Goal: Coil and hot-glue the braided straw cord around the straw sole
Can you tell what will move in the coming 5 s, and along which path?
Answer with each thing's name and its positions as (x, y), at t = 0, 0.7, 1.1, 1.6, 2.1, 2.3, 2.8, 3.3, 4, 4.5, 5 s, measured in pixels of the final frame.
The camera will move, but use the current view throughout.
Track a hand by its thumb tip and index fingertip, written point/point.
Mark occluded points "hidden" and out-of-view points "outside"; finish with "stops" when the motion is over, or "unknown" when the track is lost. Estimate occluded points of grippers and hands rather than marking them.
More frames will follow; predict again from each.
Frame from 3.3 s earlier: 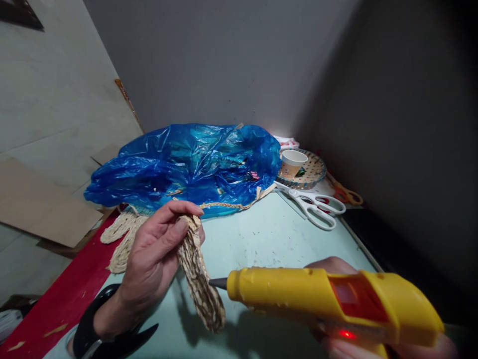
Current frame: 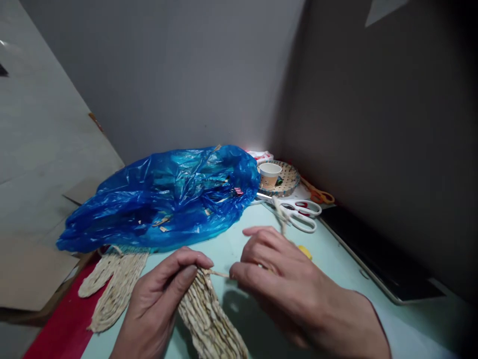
oval coiled straw sole: (208, 319) (215, 324) (215, 321) (215, 316) (213, 313) (211, 312) (208, 307) (207, 300) (204, 299) (209, 284) (216, 318)
braided straw cord: (281, 221) (336, 282) (330, 283) (330, 286) (326, 289) (326, 289) (328, 295) (340, 297) (341, 296) (358, 296) (393, 290)
left hand: (196, 261)/(206, 264) (201, 266)/(208, 276) (201, 262)/(210, 273) (205, 261)/(212, 271) (201, 261)/(211, 270) (202, 259)/(210, 268) (200, 260)/(207, 265) (197, 254)/(198, 255) (196, 253)/(194, 254) (197, 249)/(191, 243) (220, 289)/(221, 288)
right hand: (252, 281)/(233, 286) (237, 309)/(226, 303) (244, 305)/(237, 319) (245, 310)/(233, 319) (247, 316)/(239, 331) (259, 327)/(233, 329) (261, 333)/(234, 328) (253, 310)/(229, 313) (261, 313)/(227, 313) (234, 318)/(230, 281) (255, 334)/(237, 294)

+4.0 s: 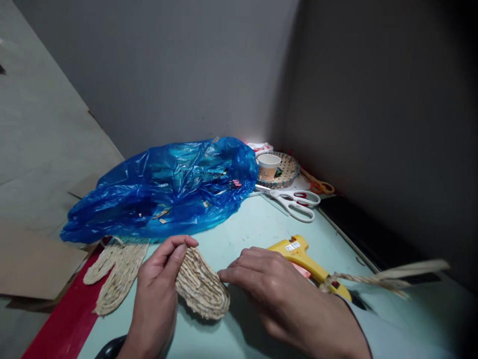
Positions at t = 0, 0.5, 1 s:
oval coiled straw sole: (200, 284) (205, 270) (210, 301)
braided straw cord: (332, 279) (348, 278) (381, 271)
left hand: (192, 242)/(191, 243) (192, 237)/(187, 233) (215, 275)/(216, 275)
right hand: (255, 297)/(221, 296) (228, 301)/(225, 267) (247, 315)/(231, 279)

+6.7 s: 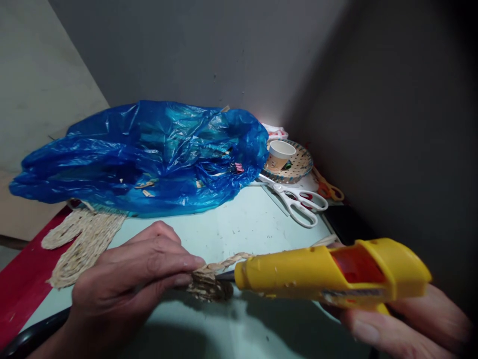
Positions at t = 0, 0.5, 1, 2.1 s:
braided straw cord: (235, 260) (236, 252) (226, 255) (225, 249)
left hand: (199, 276)/(213, 267) (192, 272)/(205, 262) (195, 268)/(205, 263) (196, 261)/(208, 257)

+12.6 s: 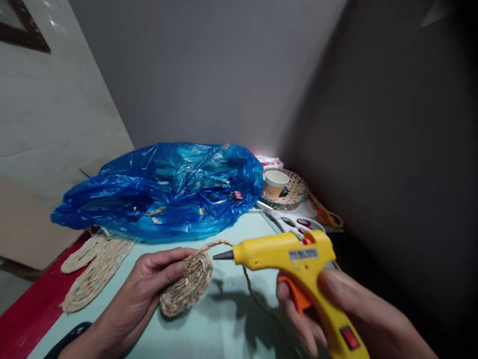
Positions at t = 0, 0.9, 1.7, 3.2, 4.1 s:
yellow hot glue gun: (299, 262) (277, 262) stops
oval coiled straw sole: (187, 284) (190, 337) (198, 319) (200, 343) (199, 345)
braided straw cord: (243, 264) (238, 295) (235, 303) (227, 286) (222, 301)
left hand: (196, 260)/(198, 250) (183, 310)/(211, 304) (194, 291)/(204, 287) (211, 291)/(209, 263) (213, 295)/(204, 271)
right hand: (319, 273)/(284, 304) (254, 299)/(242, 274) (254, 312)/(237, 312) (242, 309)/(214, 291) (231, 322)/(218, 329)

